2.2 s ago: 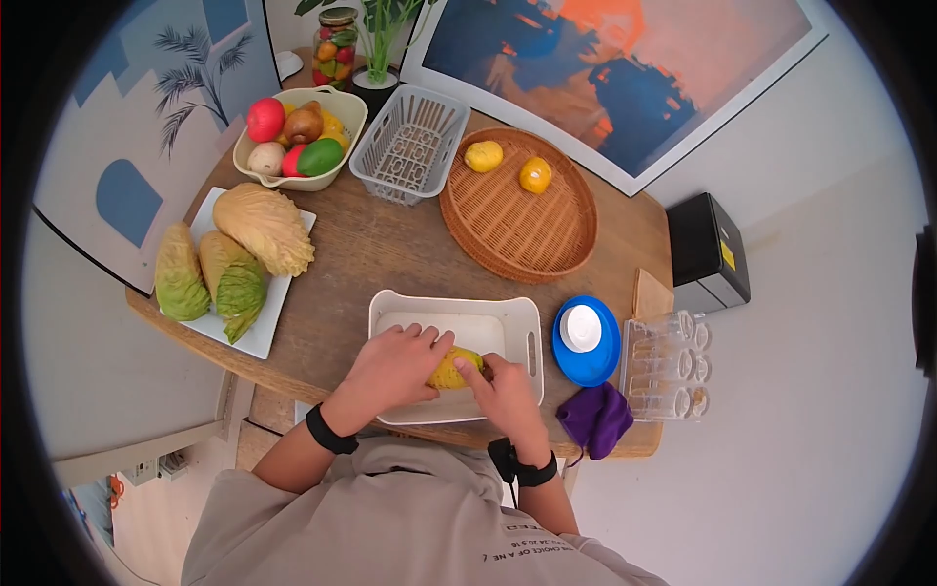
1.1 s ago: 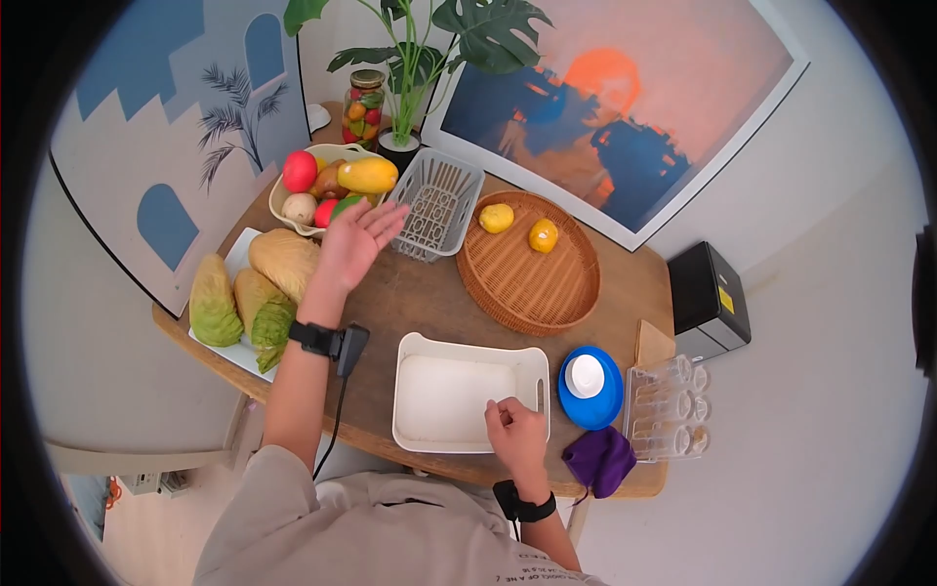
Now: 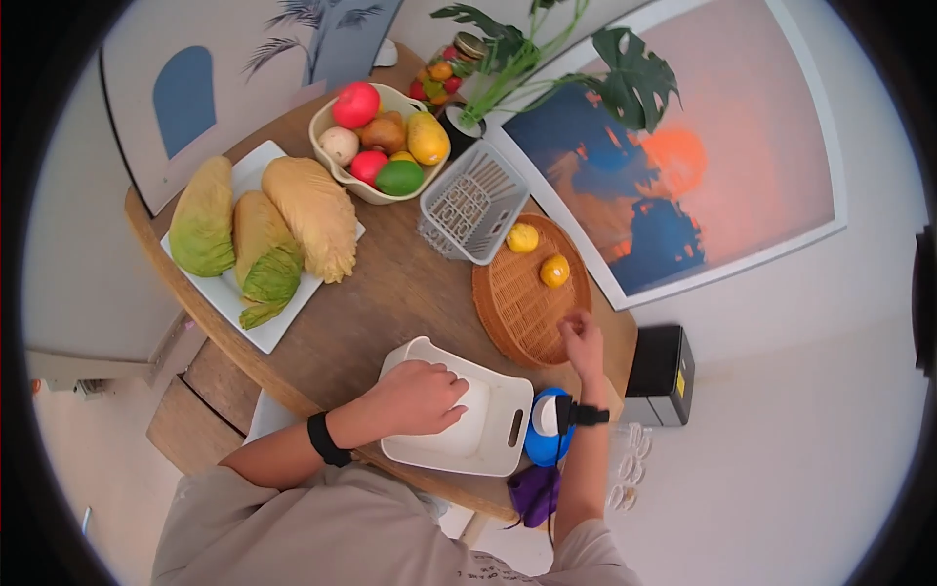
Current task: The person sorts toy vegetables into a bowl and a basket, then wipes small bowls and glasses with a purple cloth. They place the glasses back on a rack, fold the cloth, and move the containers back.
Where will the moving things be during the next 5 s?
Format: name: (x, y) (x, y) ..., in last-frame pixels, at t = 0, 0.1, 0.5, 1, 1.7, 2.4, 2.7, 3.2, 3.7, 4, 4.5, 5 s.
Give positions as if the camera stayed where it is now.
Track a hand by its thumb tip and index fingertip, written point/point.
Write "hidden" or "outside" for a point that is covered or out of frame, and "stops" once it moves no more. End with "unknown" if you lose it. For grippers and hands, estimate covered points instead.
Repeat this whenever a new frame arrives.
ridged golden-yellow toy squash: (555, 271) (555, 271) (547, 280) (492, 417) (440, 415) (447, 409) (445, 402) (474, 378) (361, 130) (352, 140) stops
ridged light-yellow toy gourd: (523, 237) (523, 237) (523, 237) (523, 237) (523, 237) (523, 237) (523, 237) (523, 237) (523, 237) (523, 237) (523, 237) (528, 262)
left hand: (462, 411)/(444, 398) (463, 410)/(445, 397) (461, 408)/(443, 394) (450, 436)/(447, 397) (424, 423)/(436, 395) (425, 417)/(442, 390) (422, 414)/(437, 392) (476, 411)/(482, 361) (411, 201)/(413, 196) (471, 423)/(462, 413) (471, 413)/(453, 407) (469, 410)/(449, 403)
right hand: (560, 325)/(565, 311) (553, 300)/(565, 274) (539, 289)/(546, 264) (489, 435)/(492, 395) (447, 420)/(462, 399) (441, 420)/(465, 387) (445, 419)/(464, 387) (495, 401)/(471, 414) (471, 409)/(463, 411) (484, 415)/(481, 414) (519, 274)/(529, 238) (523, 283)/(517, 260)

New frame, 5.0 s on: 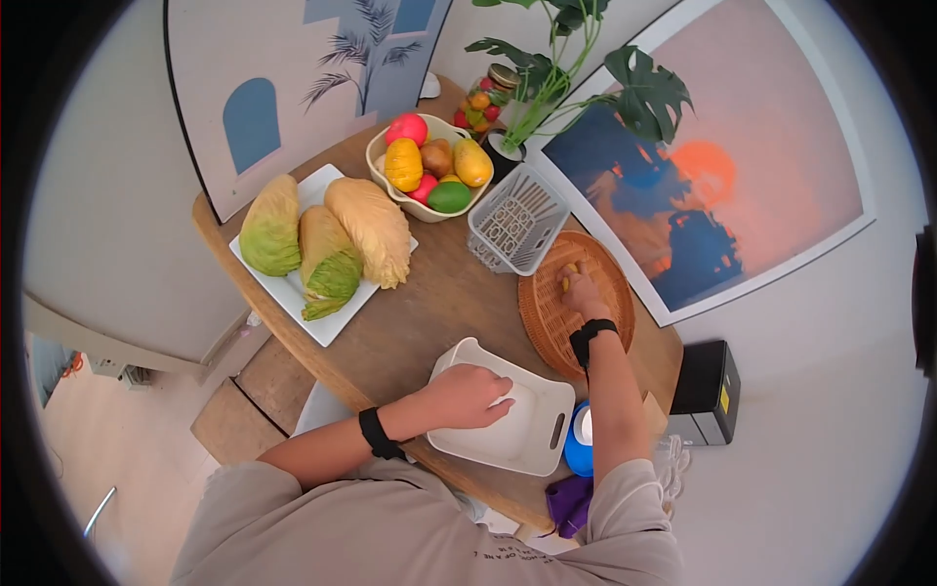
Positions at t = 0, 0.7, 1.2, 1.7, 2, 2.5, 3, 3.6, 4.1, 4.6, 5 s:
ridged light-yellow toy gourd: (571, 277) (525, 424) (524, 420) (521, 411) stops
left hand: (508, 405)/(490, 399) (483, 435)/(516, 401) (483, 423)/(515, 395) (492, 425)/(523, 388) (486, 422)/(524, 391) (488, 420)/(516, 393) (487, 422)/(516, 394) (483, 418)/(512, 389) (487, 423)/(516, 388) (489, 432)/(515, 391) (492, 426)/(526, 382)
right hand: (567, 297)/(561, 276) (507, 430)/(517, 406) (506, 434)/(526, 400) (502, 438)/(521, 398) (509, 435)/(529, 399) (506, 435)/(525, 405) (505, 430)/(526, 396) (502, 426)/(521, 399) (503, 432)/(522, 395) (496, 435)/(512, 402) (500, 436)/(520, 392)

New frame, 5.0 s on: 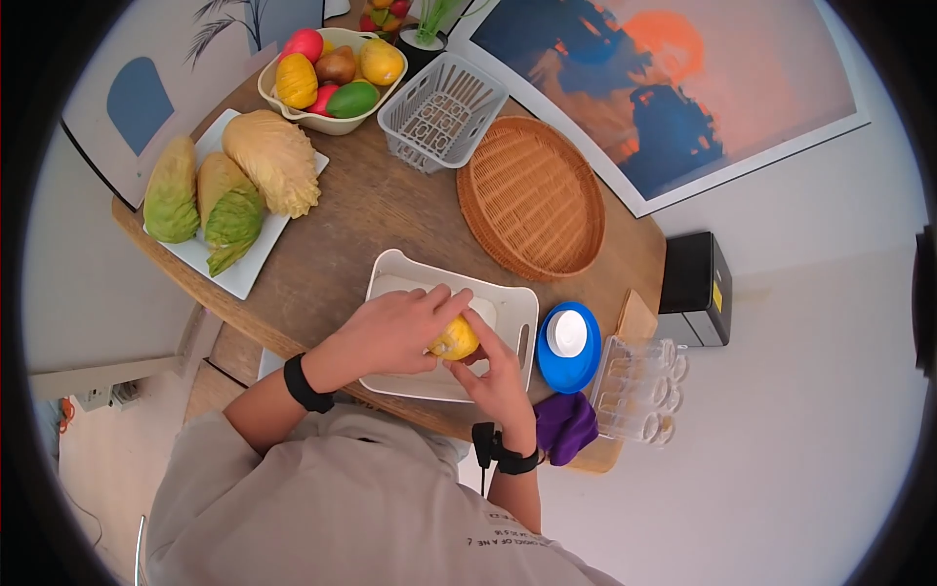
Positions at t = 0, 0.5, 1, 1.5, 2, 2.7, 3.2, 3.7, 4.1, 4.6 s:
ridged light-yellow toy gourd: (454, 338) (447, 339) (471, 321) (463, 310) (465, 323) (430, 350) (461, 323) (330, 74) (354, 67) (354, 67)
left hand: (436, 353)/(466, 294) (428, 350)/(459, 302) (424, 355)/(435, 318) (420, 355)/(426, 324) (439, 358)/(455, 312) (425, 368)/(446, 321) (458, 342)/(477, 295) (326, 61)/(358, 84) (445, 293)/(452, 262) (377, 293)/(402, 253)
right hand: (450, 364)/(462, 307) (465, 352)/(462, 353) (456, 353)/(459, 346) (456, 353)/(466, 326) (480, 345)/(498, 311) (434, 373)/(452, 327) (477, 360)/(520, 316) (472, 356)/(488, 330) (472, 355)/(480, 338) (504, 361)/(507, 357)

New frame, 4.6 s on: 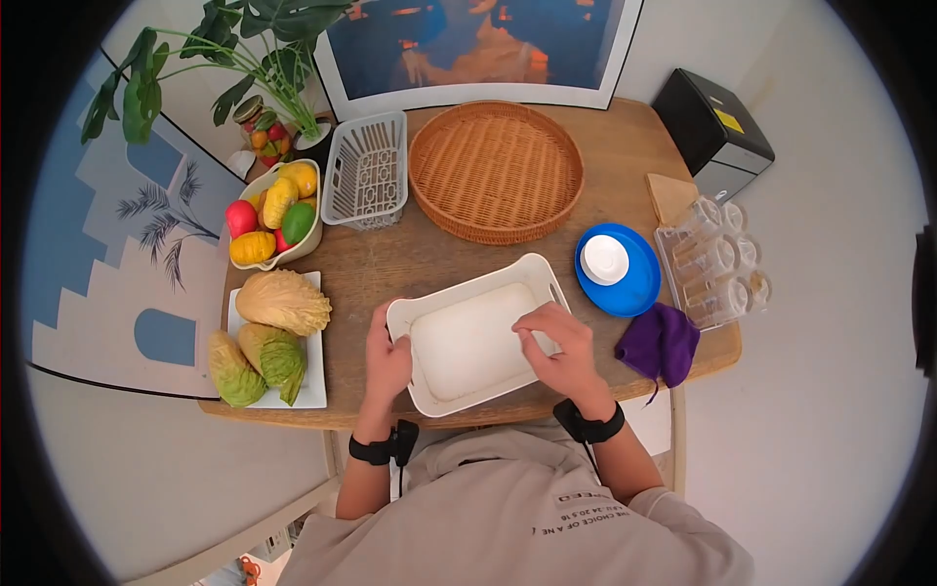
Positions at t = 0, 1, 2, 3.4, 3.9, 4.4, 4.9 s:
white plastic tub with handles: (477, 337) (513, 365) (630, 146) (620, 168) stops
left hand: (408, 342)/(404, 300) (379, 274)/(398, 274) (386, 274)/(398, 277) (380, 278)/(395, 275) (380, 321)/(399, 319) (299, 340)/(318, 334) (235, 363)/(209, 370)
right hand: (523, 334)/(521, 329) (609, 354)/(598, 310) (696, 161)/(696, 149) (640, 337)/(653, 319) (629, 333)/(643, 313) stops

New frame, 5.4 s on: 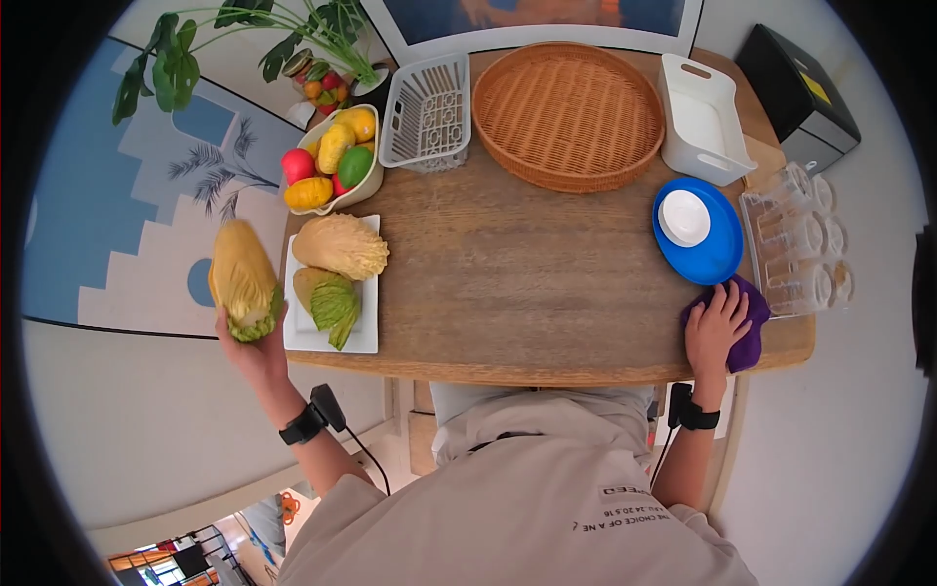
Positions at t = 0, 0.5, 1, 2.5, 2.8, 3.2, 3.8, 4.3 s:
light green toy cabbage: (244, 281) (381, 133) (442, 60) stops
pale yellow toy napa cabbage: (341, 246) (341, 246) (341, 246) (341, 246) (338, 250) (315, 269) (276, 286) (384, 90)
left hand: (219, 309)/(232, 281) (354, 127)/(375, 126) (336, 227)/(311, 220) (348, 95)/(375, 114) (371, 243)/(347, 229) (347, 271)/(316, 273) (289, 296)/(254, 290) (383, 111)/(370, 72)

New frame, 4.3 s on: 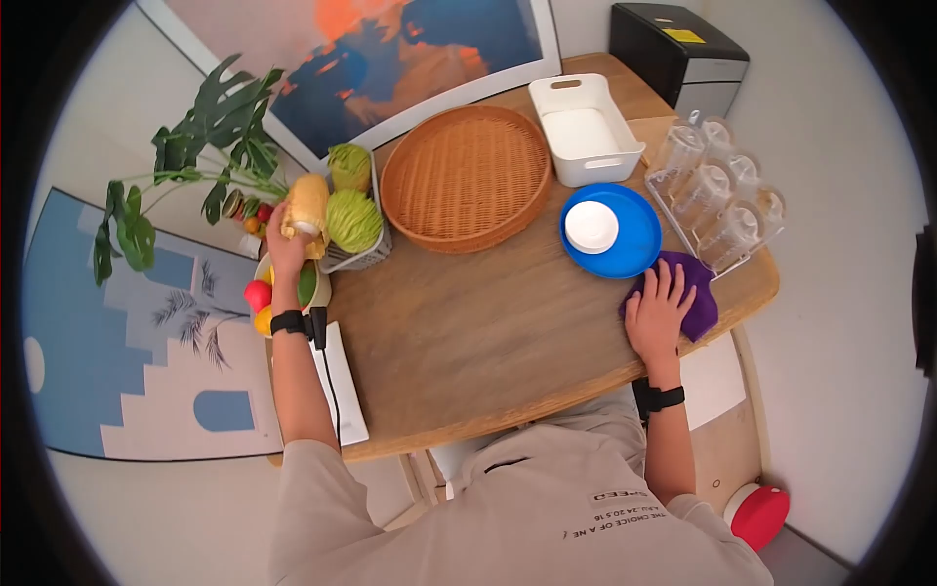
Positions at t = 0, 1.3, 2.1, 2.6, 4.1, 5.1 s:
stack of small white bowls: (591, 227) (583, 224) (596, 218) (470, 325) (422, 317) (400, 312)
left hand: (309, 233)/(289, 202) (405, 335)/(414, 339) (402, 335)/(410, 338) (404, 335)/(411, 337) (407, 334)/(413, 333) (404, 338)/(404, 334)
right hand: (640, 294)/(652, 269) (562, 244)/(590, 196) (574, 227)/(591, 190) (469, 349)/(452, 304) (423, 349)/(407, 296) (408, 340)/(383, 298)

